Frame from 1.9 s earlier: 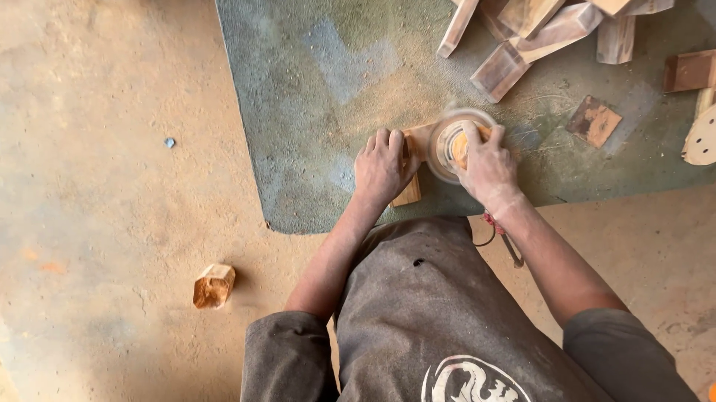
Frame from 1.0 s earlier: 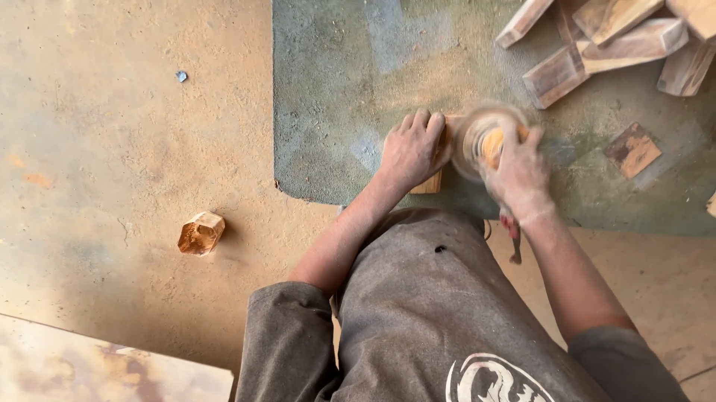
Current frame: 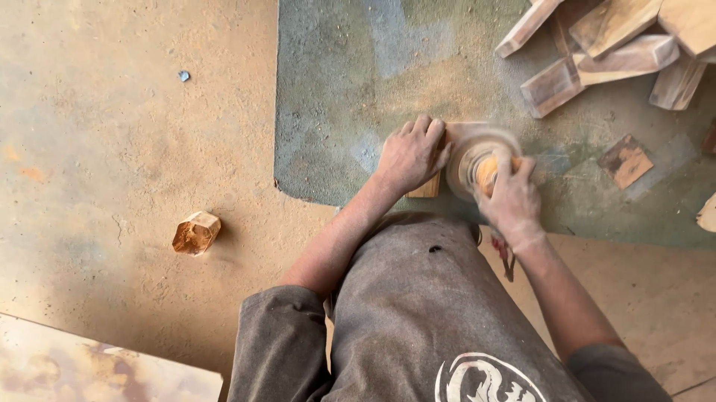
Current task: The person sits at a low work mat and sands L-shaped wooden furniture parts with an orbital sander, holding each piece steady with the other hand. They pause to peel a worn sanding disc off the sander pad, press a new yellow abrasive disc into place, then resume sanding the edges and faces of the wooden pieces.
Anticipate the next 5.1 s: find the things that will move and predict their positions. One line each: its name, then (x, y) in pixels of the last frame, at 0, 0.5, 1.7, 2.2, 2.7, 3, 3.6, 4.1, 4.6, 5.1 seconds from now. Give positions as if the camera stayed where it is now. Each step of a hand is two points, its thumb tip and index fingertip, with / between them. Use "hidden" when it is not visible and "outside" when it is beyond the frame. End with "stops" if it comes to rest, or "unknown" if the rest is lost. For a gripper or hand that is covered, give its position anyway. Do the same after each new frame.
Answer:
orange pneumatic orbital sander: (486, 166) (503, 171) (471, 114) (455, 169) (475, 154) (474, 147) (500, 143) (514, 141) (481, 157) (484, 148)
L-shaped wooden furniture leg: (440, 154) (448, 148) (423, 111) (425, 110) (423, 103) (425, 105) (432, 102) (434, 105) (426, 106) (424, 103)
left hand: (449, 143)/(437, 127) (450, 144)/(433, 127) (402, 140)/(405, 131) (409, 135)/(407, 128) (411, 132)/(412, 120) (413, 136)/(413, 124) (422, 133)/(423, 116) (429, 132)/(424, 123) (419, 136)/(415, 124) (424, 142)/(416, 123)
right hand: (476, 187)/(506, 148) (490, 190)/(525, 149) (458, 136)/(488, 93) (445, 188)/(462, 153) (457, 170)/(491, 127) (461, 170)/(493, 131) (485, 160)/(520, 107) (502, 156)/(527, 112) (472, 180)/(499, 143) (471, 173)/(496, 135)

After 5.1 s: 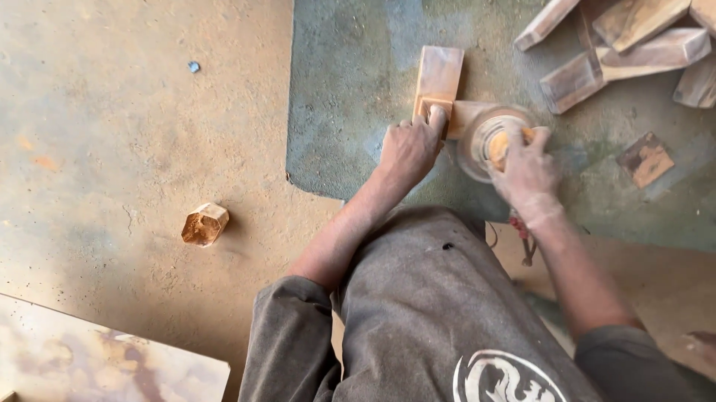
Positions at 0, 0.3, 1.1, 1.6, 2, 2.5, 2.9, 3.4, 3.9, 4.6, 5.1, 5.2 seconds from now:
orange pneumatic orbital sander: (500, 144) (501, 144) (527, 181) (492, 152) (511, 141) (535, 153) (552, 174) (507, 155) (512, 156) (563, 169) (460, 171) (483, 165)
L-shaped wooden furniture leg: (441, 97) (440, 95) (438, 162) (436, 160) (438, 159) (442, 157) (440, 156) (431, 158) (433, 156) (444, 154) (416, 178) (427, 163)
left hand: (440, 137)/(432, 118) (443, 141)/(429, 116) (423, 187)/(414, 146) (425, 165)/(431, 150) (416, 161)/(427, 149) (417, 157)/(428, 148) (419, 155)/(424, 141) (415, 156)/(423, 142) (414, 156)/(424, 141) (425, 157)/(429, 140) (431, 154)/(429, 137) (431, 158)/(433, 137)
right hand: (486, 170)/(513, 130) (486, 168)/(520, 134) (512, 198)/(563, 158) (485, 177)/(499, 134) (500, 168)/(514, 122) (523, 181)/(548, 141) (536, 193)/(586, 147) (499, 183)/(510, 137) (511, 181)/(513, 137) (546, 183)/(592, 131) (465, 204)/(474, 159) (483, 198)/(506, 150)

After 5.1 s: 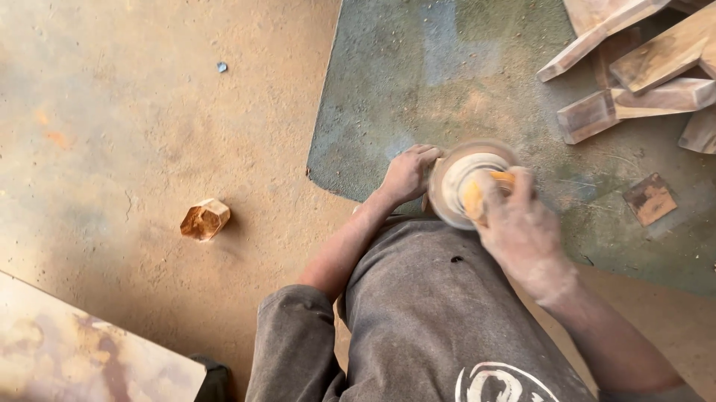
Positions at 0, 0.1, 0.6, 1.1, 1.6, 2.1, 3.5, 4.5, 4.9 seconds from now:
orange pneumatic orbital sander: (474, 186) (498, 183) (468, 173) (552, 214) (554, 259) (552, 199) (607, 218) (578, 231) (583, 229)
L-shaped wooden furniture leg: (428, 192) (441, 178) (452, 172) (464, 166) (477, 167) (463, 174) (440, 122) (490, 99) (470, 135)
left hand: (446, 170)/(445, 154) (446, 174)/(450, 155) (443, 163)/(447, 142) (451, 168)/(457, 145) (437, 163)/(440, 143) (412, 175)/(426, 154) (409, 158)/(404, 140) (477, 171)/(515, 132) (444, 163)/(484, 127)
right hand: (476, 219)/(489, 176) (494, 215)/(521, 171) (469, 194)/(473, 157) (540, 226)/(579, 187) (539, 265)/(591, 252) (531, 223)/(591, 176) (589, 228)/(655, 205) (562, 242)/(619, 217) (565, 239)/(625, 216)

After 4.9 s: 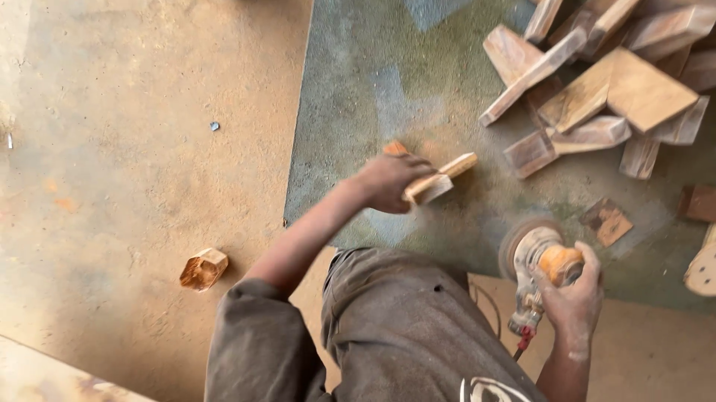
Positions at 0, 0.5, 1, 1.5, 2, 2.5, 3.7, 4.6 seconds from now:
orange pneumatic orbital sander: (546, 258) (500, 191) (495, 161) (479, 186) (478, 185) (520, 184) (479, 181) (514, 245)
L-shaped wooden furniture leg: (428, 179) (420, 182) (420, 180) (420, 181) (420, 179) (424, 180) (417, 179) (372, 182)
left hand: (408, 206)/(439, 171) (415, 206)/(414, 188) (421, 201)/(414, 190) (421, 202)/(416, 188) (421, 199)/(411, 186) (419, 200)/(415, 184) (417, 199)/(409, 185) (360, 209)/(353, 191)
right hand: (531, 268)/(581, 242) (488, 214)/(522, 170) (492, 182)/(500, 139) (468, 208)/(478, 171) (472, 210)/(487, 172) (508, 207)/(538, 165) (471, 202)/(494, 165) (501, 258)/(545, 229)

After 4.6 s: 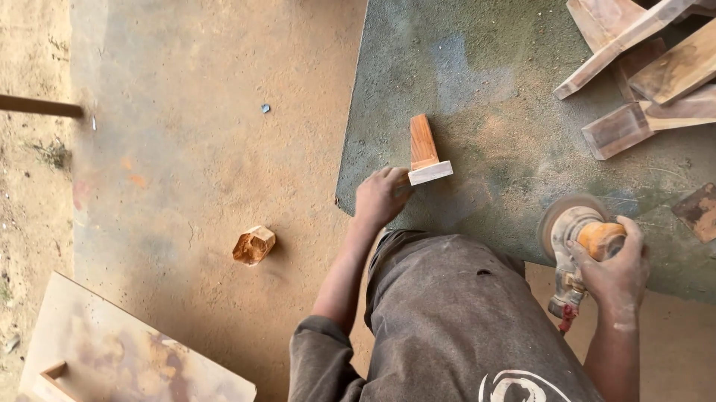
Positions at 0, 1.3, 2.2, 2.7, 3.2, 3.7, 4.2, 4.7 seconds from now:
orange pneumatic orbital sander: (585, 236) (579, 225) (533, 183) (498, 173) (488, 173) (509, 172) (497, 178) (511, 164)
L-shaped wooden furniture leg: (426, 162) (445, 119) (478, 151) (496, 112) (508, 104) (507, 109) (513, 107) (508, 98)
left hand: (413, 190)/(406, 172) (440, 134)/(423, 128) (448, 190)/(446, 165) (457, 181)/(458, 162) (470, 183)/(464, 161) (469, 180)/(467, 161) (476, 180)/(470, 160) (475, 180)/(469, 160)
right hand: (569, 249)/(626, 219) (562, 239)/(616, 206) (526, 217)/(557, 150) (505, 203)/(498, 150) (497, 203)/(489, 152) (521, 204)/(516, 154) (512, 210)/(495, 161) (516, 195)/(527, 142)

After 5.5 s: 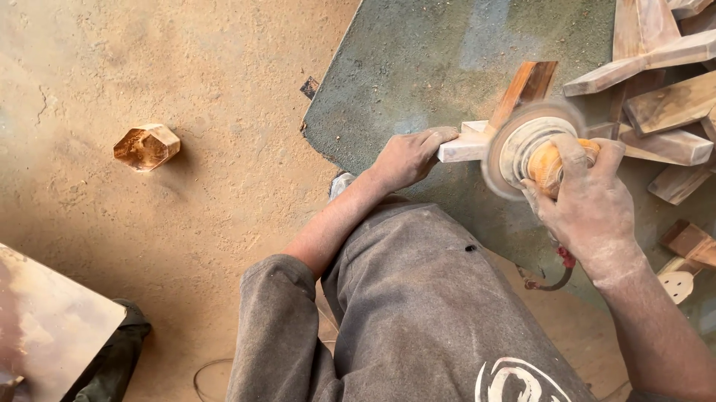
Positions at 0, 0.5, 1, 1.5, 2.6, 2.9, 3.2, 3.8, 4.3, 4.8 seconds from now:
orange pneumatic orbital sander: (539, 154) (547, 157) (497, 156) (522, 164) (551, 225) (566, 199) (477, 148) (496, 143) (451, 140) (486, 146)
L-shaped wooden furniture leg: (493, 126) (495, 132) (519, 94) (471, 128) (460, 109) (464, 114) (465, 80) (462, 90) (458, 82) (452, 92)
left hand: (442, 152)/(454, 133) (437, 154)/(450, 133) (434, 156)/(447, 132) (413, 148)/(430, 131) (448, 131)/(453, 112) (442, 131)/(456, 114) (452, 134)/(460, 116) (445, 136)/(457, 121) (452, 139)/(457, 120) (442, 142)/(451, 122)
right hand: (527, 191)/(563, 139) (533, 193)/(573, 142) (483, 189)/(515, 146) (505, 194)/(541, 164) (533, 230)/(587, 214) (542, 219)/(610, 186) (469, 180)/(500, 130) (481, 173)/(532, 135) (443, 168)/(462, 125) (469, 182)/(509, 139)

